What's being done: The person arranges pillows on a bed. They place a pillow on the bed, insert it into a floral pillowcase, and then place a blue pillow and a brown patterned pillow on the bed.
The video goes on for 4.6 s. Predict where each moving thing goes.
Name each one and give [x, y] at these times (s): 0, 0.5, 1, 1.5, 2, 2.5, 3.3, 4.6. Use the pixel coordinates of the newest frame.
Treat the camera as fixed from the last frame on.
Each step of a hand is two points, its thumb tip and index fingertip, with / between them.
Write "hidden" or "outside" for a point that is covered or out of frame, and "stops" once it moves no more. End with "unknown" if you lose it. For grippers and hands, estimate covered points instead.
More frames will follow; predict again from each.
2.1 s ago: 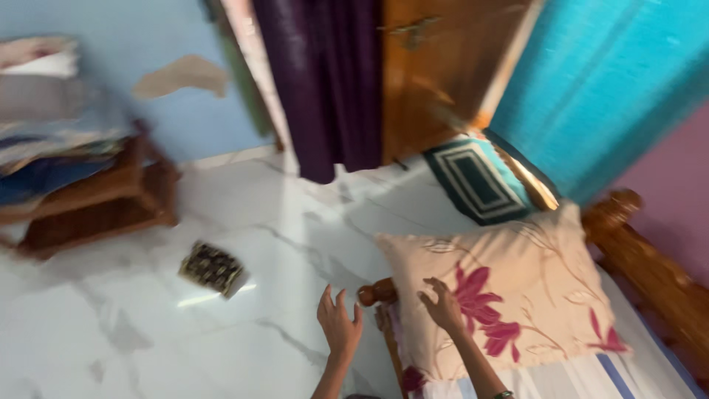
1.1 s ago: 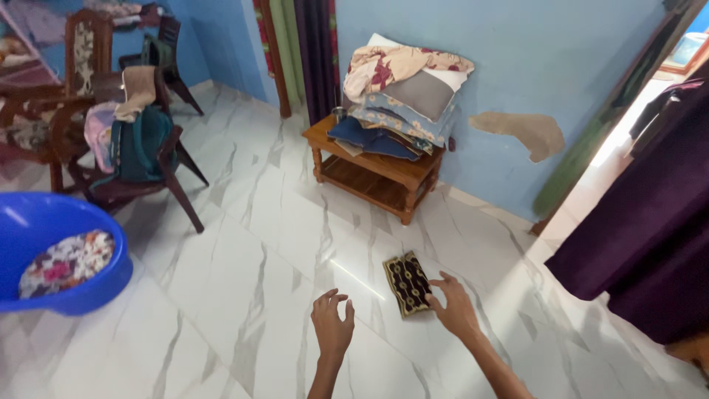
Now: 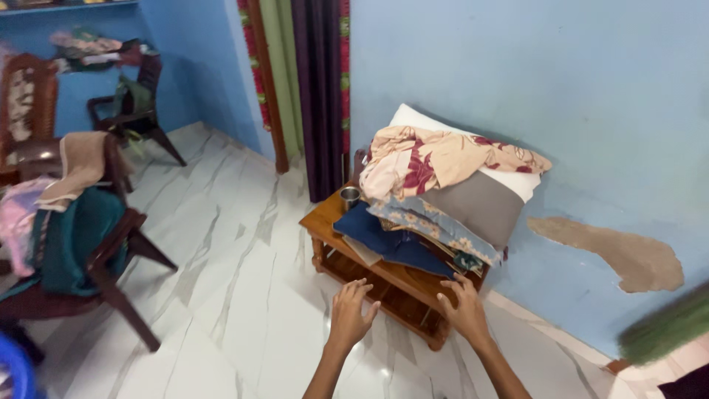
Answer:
white and grey pillow: [471, 185] [471, 185] [442, 221] [442, 208] [484, 153] outside hidden hidden
beige floral pillowcase: [432, 160] [432, 160] [395, 198] [397, 202] [447, 165] [557, 356] outside hidden
left hand: [377, 304]/[370, 285] [394, 222]/[388, 209] [409, 187]/[404, 167] [413, 175]/[412, 171] [439, 118]/[432, 120] [607, 307]/[594, 294] unknown
right hand: [440, 294]/[444, 280] [432, 236]/[438, 227] [479, 234]/[498, 260] [493, 222]/[486, 231] [559, 158]/[568, 166] outside unknown

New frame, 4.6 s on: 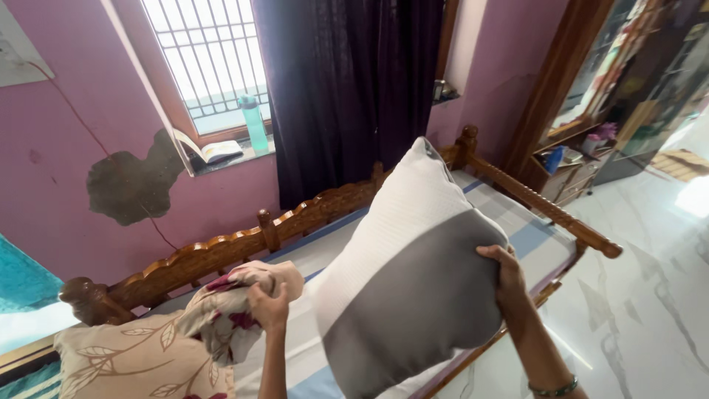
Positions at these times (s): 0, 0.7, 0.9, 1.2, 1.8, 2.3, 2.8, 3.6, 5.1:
white and grey pillow: [408, 266] [372, 285] [374, 287] [374, 287] [374, 287] [374, 287] [374, 287] [377, 293] [378, 294]
beige floral pillowcase: [238, 305] [275, 295] stops
left hand: [286, 282]/[260, 282] [344, 296]/[321, 291] [342, 306]/[320, 303] [373, 288]/[357, 279] [338, 283]/[321, 277] [339, 283]/[321, 276] [361, 298]/[347, 289] [319, 358]/[315, 377] [393, 289]/[373, 279]
right hand: [484, 248]/[476, 241] [423, 261]/[429, 253] [401, 257]/[406, 247] [369, 283]/[365, 275] [396, 242]/[404, 236] [398, 234]/[408, 234] [407, 266]/[409, 256] [442, 264]/[452, 264] [402, 281]/[402, 266]

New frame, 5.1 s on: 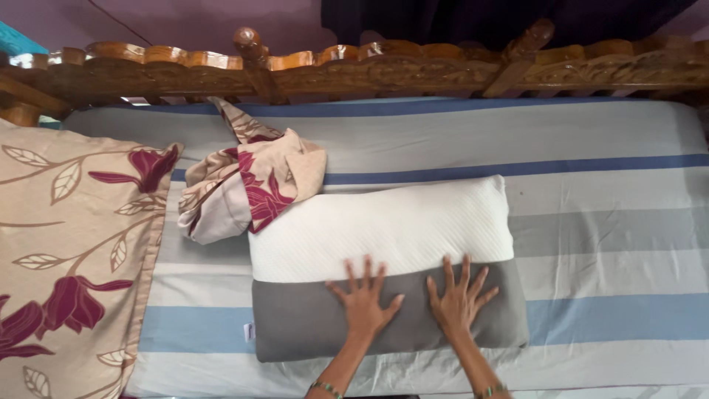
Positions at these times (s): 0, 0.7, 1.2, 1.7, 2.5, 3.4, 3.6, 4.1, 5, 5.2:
white and grey pillow: [385, 273] [385, 273] [385, 273] [385, 273] [382, 275] [431, 329] [426, 301] stops
left hand: [400, 294]/[381, 262] [447, 270]/[443, 237] [301, 253]/[274, 236] [310, 296]/[291, 273] [274, 298]/[251, 299] [262, 247]/[273, 243] [379, 293]/[366, 267] [375, 257]/[357, 229] [396, 270]/[381, 245] [438, 305]/[436, 279]
right hand: [429, 283]/[448, 259] [448, 251]/[463, 230] [445, 236]/[467, 220] [390, 271]/[404, 249] [478, 296]/[510, 291] [650, 259]/[649, 250] [444, 281]/[472, 260] [423, 270]/[438, 245] [493, 269]/[515, 254] [446, 295]/[459, 272]

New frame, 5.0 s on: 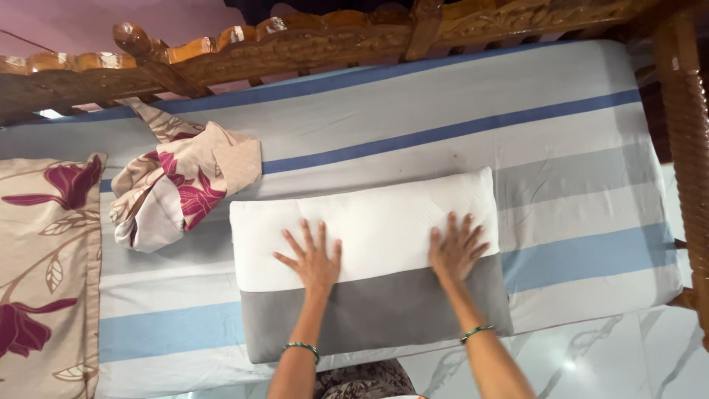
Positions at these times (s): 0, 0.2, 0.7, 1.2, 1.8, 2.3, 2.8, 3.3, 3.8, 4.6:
white and grey pillow: [370, 270] [370, 270] [370, 270] [370, 270] [381, 273] [506, 247] [453, 239] stops
beige floral pillowcase: [184, 183] [184, 183] [184, 183] [184, 183] [184, 183] [184, 183] [184, 183] [236, 237] [232, 242] [366, 200]
left hand: [342, 245]/[325, 223] [386, 272]/[381, 247] [348, 337]/[336, 315] [352, 295]/[342, 270] [265, 282]/[259, 293] [356, 226]/[341, 225] [231, 226]/[199, 225] [297, 307]/[307, 285] [194, 232]/[189, 229] [184, 247]/[184, 226]
right hand: [434, 229]/[455, 212] [393, 261]/[403, 237] [353, 332]/[360, 299] [351, 246]/[358, 221] [497, 256]/[518, 259] [653, 243]/[659, 247] [374, 267]/[385, 245] [258, 257]/[276, 219] [239, 245]/[244, 226] [496, 113]/[476, 113]

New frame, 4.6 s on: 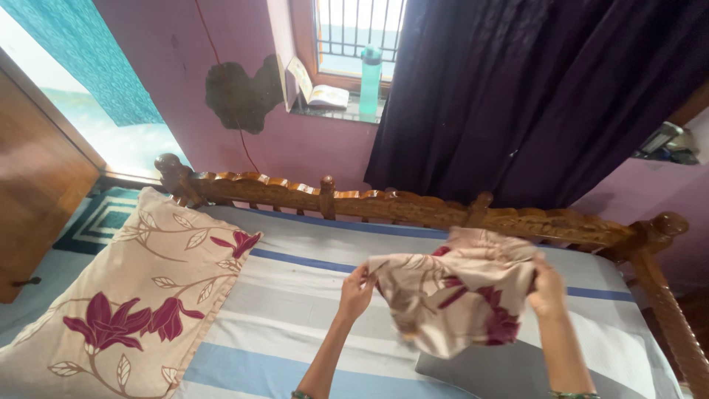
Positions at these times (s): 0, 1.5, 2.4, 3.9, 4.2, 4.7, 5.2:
white and grey pillow: [548, 349] [548, 349] [548, 349] [548, 349] [547, 341] [547, 341] [489, 339]
beige floral pillowcase: [456, 290] [420, 273] [308, 255] [356, 284] [362, 281] [362, 281] [345, 276]
left hand: [374, 272]/[377, 263] [331, 241]/[312, 225] [168, 183]/[160, 173] [430, 342]/[419, 338] [453, 360]/[427, 355] [455, 368]/[435, 380] [368, 326]/[366, 334]
right hand: [536, 249]/[526, 251] [532, 201]/[529, 203] [406, 263]/[390, 257] [499, 333]/[503, 334] [528, 326]/[541, 313] [529, 313]/[547, 308] [505, 302]/[518, 305]

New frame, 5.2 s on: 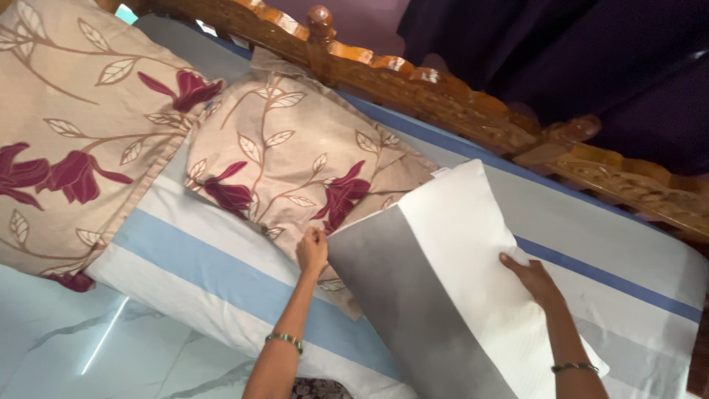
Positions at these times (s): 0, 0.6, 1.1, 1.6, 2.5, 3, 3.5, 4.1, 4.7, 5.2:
white and grey pillow: [454, 294] [438, 277] [403, 245] [383, 226] [394, 246] [391, 253] [410, 251] [378, 247] [389, 263] [397, 268]
beige floral pillowcase: [301, 168] [295, 161] [280, 135] [275, 128] [278, 141] [284, 148] [295, 167] [283, 160] [269, 190] [275, 184]
left hand: [324, 228]/[321, 233] [306, 255]/[296, 220] [290, 218]/[285, 221] [287, 207]/[275, 197] [396, 173]/[395, 174] [287, 234]/[267, 224] [308, 263]/[301, 265] [335, 258]/[327, 256] [331, 244]/[312, 217] [329, 175]/[327, 155]
right hand: [500, 258]/[517, 260] [483, 241]/[486, 249] [431, 195]/[444, 207] [375, 165]/[406, 143] [355, 176]/[367, 154] [322, 229]/[347, 201] [308, 246]/[318, 223] [314, 205]/[315, 208] [356, 208]/[388, 182] [366, 225]/[371, 206]

